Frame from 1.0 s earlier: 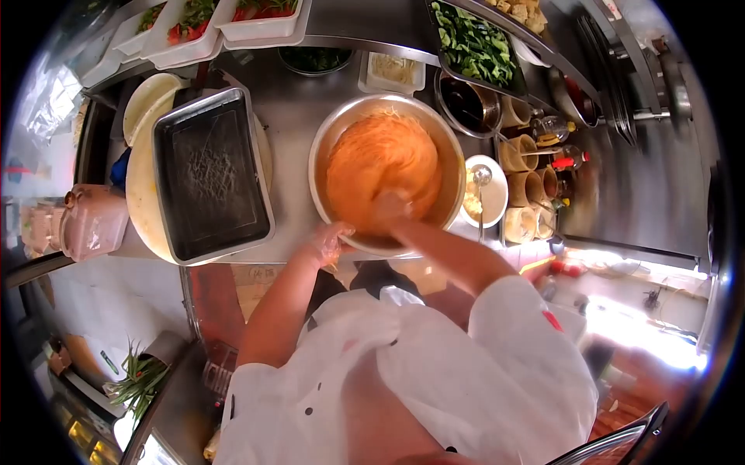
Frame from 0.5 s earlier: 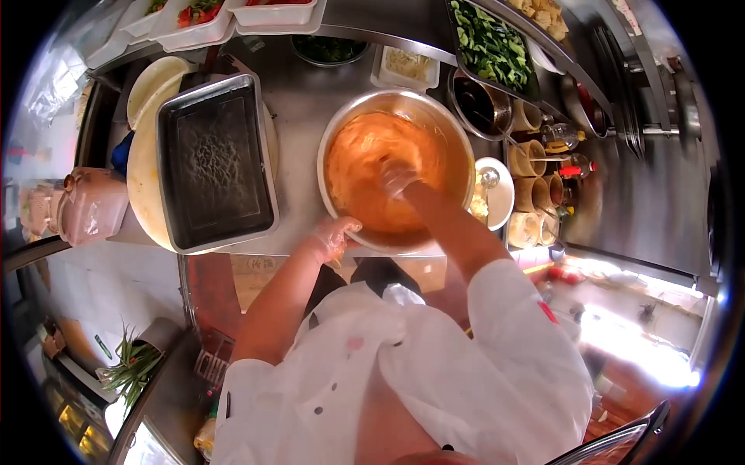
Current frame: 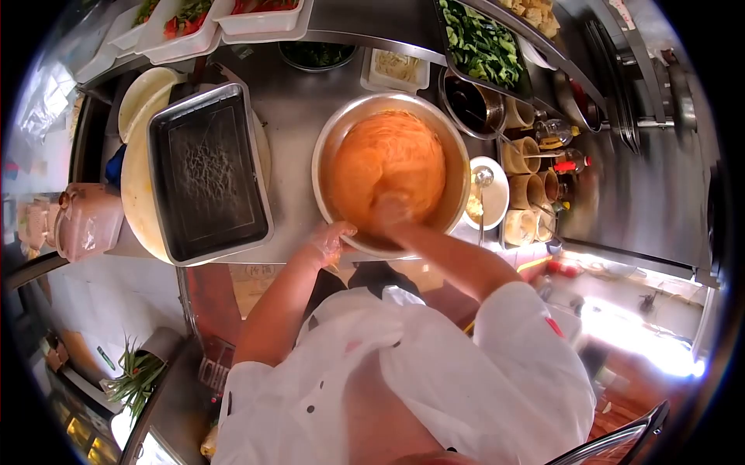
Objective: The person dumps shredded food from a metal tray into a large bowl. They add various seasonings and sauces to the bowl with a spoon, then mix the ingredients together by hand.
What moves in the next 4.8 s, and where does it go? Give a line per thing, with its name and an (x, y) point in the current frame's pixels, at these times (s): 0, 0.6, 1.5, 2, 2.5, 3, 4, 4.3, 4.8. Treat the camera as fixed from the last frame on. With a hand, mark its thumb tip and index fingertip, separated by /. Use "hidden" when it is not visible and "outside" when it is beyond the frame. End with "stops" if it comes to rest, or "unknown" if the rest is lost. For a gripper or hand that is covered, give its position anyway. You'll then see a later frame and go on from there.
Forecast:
large steel mixing bowl: (390, 174) (389, 178) (381, 181) (389, 179) (381, 181) (366, 180) (386, 177) (386, 176) (391, 174)
orange shredded food mixture: (387, 171) (382, 175) (375, 177) (380, 179) (372, 179) (368, 183) (377, 171) stops
left hand: (350, 224)/(352, 225) (346, 226)/(349, 228) (344, 241)/(345, 232) (349, 234)/(351, 232) (339, 236)/(343, 235) (329, 237)/(333, 236) (345, 229)/(348, 231) (345, 231)/(347, 231) (353, 229)/(355, 231)
right hand: (374, 183)/(375, 162) (390, 192)/(393, 179) (374, 196)/(380, 189) (372, 195)/(369, 184) (400, 194)/(387, 181) (375, 145)/(380, 143) (375, 178)/(381, 157) (383, 225)/(347, 214) (376, 194)/(373, 182)

